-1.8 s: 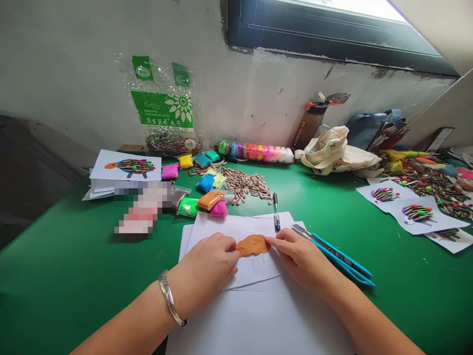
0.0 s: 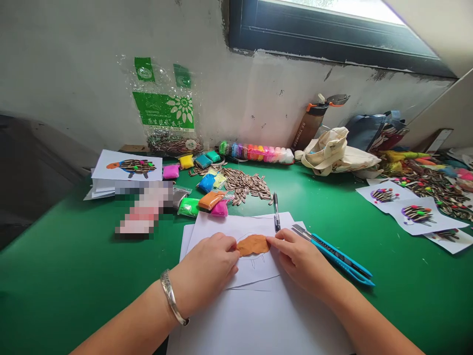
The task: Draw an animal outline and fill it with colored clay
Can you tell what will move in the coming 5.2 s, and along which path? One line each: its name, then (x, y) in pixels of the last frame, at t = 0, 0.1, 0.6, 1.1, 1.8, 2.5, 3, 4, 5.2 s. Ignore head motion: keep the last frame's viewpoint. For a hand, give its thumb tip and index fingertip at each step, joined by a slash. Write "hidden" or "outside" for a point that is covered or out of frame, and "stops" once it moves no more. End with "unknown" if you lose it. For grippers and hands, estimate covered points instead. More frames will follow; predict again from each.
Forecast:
left hand: (232, 262)/(233, 269) (232, 263)/(233, 269) (233, 263)/(232, 270) (233, 263)/(234, 269) (231, 264)/(235, 268) (231, 263)/(233, 270) (231, 264)/(238, 265) (230, 265)/(244, 262) (231, 266)/(234, 270)
right hand: (285, 249)/(264, 244) (285, 249)/(265, 244) (284, 247)/(265, 242) (284, 249)/(263, 241) (276, 259)/(258, 261) (278, 262)/(258, 261) (275, 264)/(255, 264) (279, 253)/(254, 244) (271, 250)/(257, 250)

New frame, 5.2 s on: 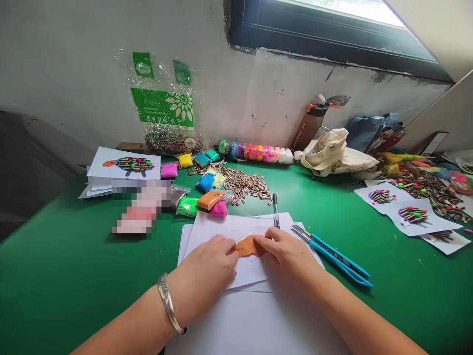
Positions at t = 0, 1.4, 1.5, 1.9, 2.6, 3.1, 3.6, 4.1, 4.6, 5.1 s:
right hand: (271, 251)/(257, 250) (276, 244)/(257, 238) (277, 241)/(258, 235) (276, 245)/(256, 237) (273, 245)/(254, 239) (274, 244)/(254, 238) (264, 259)/(255, 265) (264, 263)/(257, 267) (267, 262)/(252, 266) (269, 259)/(253, 263)

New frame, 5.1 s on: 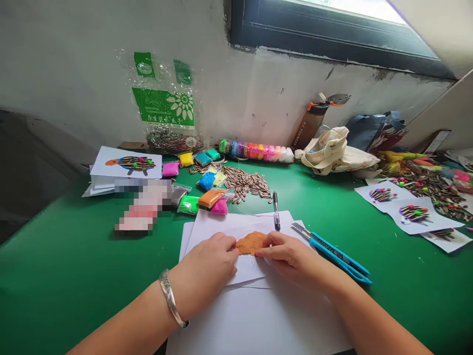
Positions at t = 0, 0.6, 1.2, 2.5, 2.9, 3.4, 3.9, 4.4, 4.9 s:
left hand: (233, 263)/(233, 268) (232, 262)/(233, 268) (232, 263)/(235, 266) (232, 263)/(234, 268) (232, 262)/(233, 268) (232, 263)/(233, 270) (230, 262)/(232, 268) (224, 258)/(226, 262) (228, 263)/(237, 261)
right hand: (269, 256)/(253, 260) (268, 257)/(252, 262) (261, 262)/(250, 263) (264, 262)/(250, 263) (266, 262)/(249, 264) (264, 263)/(252, 266) (275, 236)/(260, 227) (267, 234)/(263, 242) (267, 243)/(253, 246)

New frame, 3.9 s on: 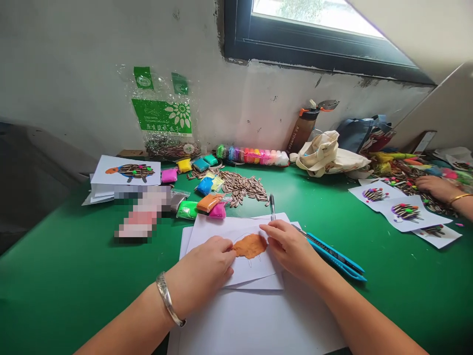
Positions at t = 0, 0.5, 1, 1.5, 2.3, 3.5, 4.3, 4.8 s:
left hand: (229, 264)/(231, 271) (223, 261)/(225, 265) (227, 266)/(236, 264) (229, 265)/(243, 257) (228, 267)/(244, 254) (228, 266)/(242, 256) stops
right hand: (272, 238)/(258, 229) (265, 236)/(261, 244) (265, 245)/(251, 248) (263, 250)/(252, 250) (261, 250)/(250, 248) (260, 248)/(247, 247) (258, 247)/(248, 247) (266, 244)/(251, 241)

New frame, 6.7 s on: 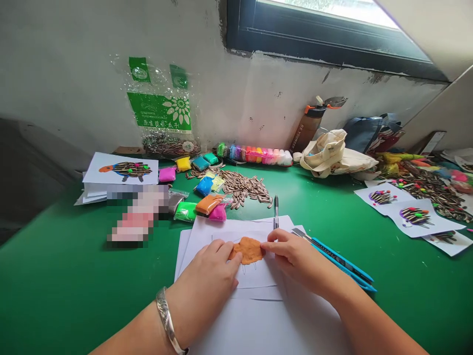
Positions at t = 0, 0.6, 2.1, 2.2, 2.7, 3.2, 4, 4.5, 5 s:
left hand: (229, 275)/(242, 267) (230, 276)/(242, 266) (229, 274)/(243, 262) (230, 274)/(243, 262) (231, 275)/(244, 262) (229, 277)/(242, 263) (230, 277)/(240, 271) (230, 277)/(242, 268) (222, 264)/(225, 271)
right hand: (280, 252)/(262, 257) (278, 251)/(261, 256) (255, 254)/(248, 257) (253, 253)/(247, 257) (251, 253)/(248, 256) (258, 252)/(254, 257) (264, 251)/(252, 253) (263, 251)/(252, 253) (256, 265)/(241, 264)

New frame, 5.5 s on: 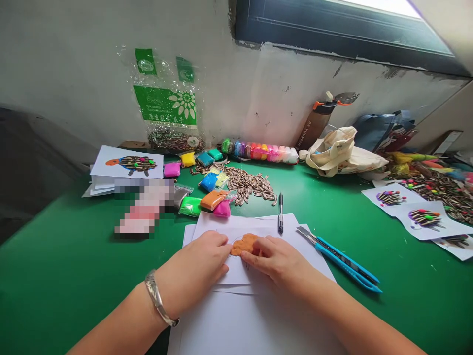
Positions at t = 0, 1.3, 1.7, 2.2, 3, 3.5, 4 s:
right hand: (257, 264)/(243, 260) (256, 265)/(240, 257) (256, 268)/(244, 266) (260, 264)/(245, 267) (263, 259)/(250, 260) (269, 259)/(248, 259) (256, 256)/(246, 253)

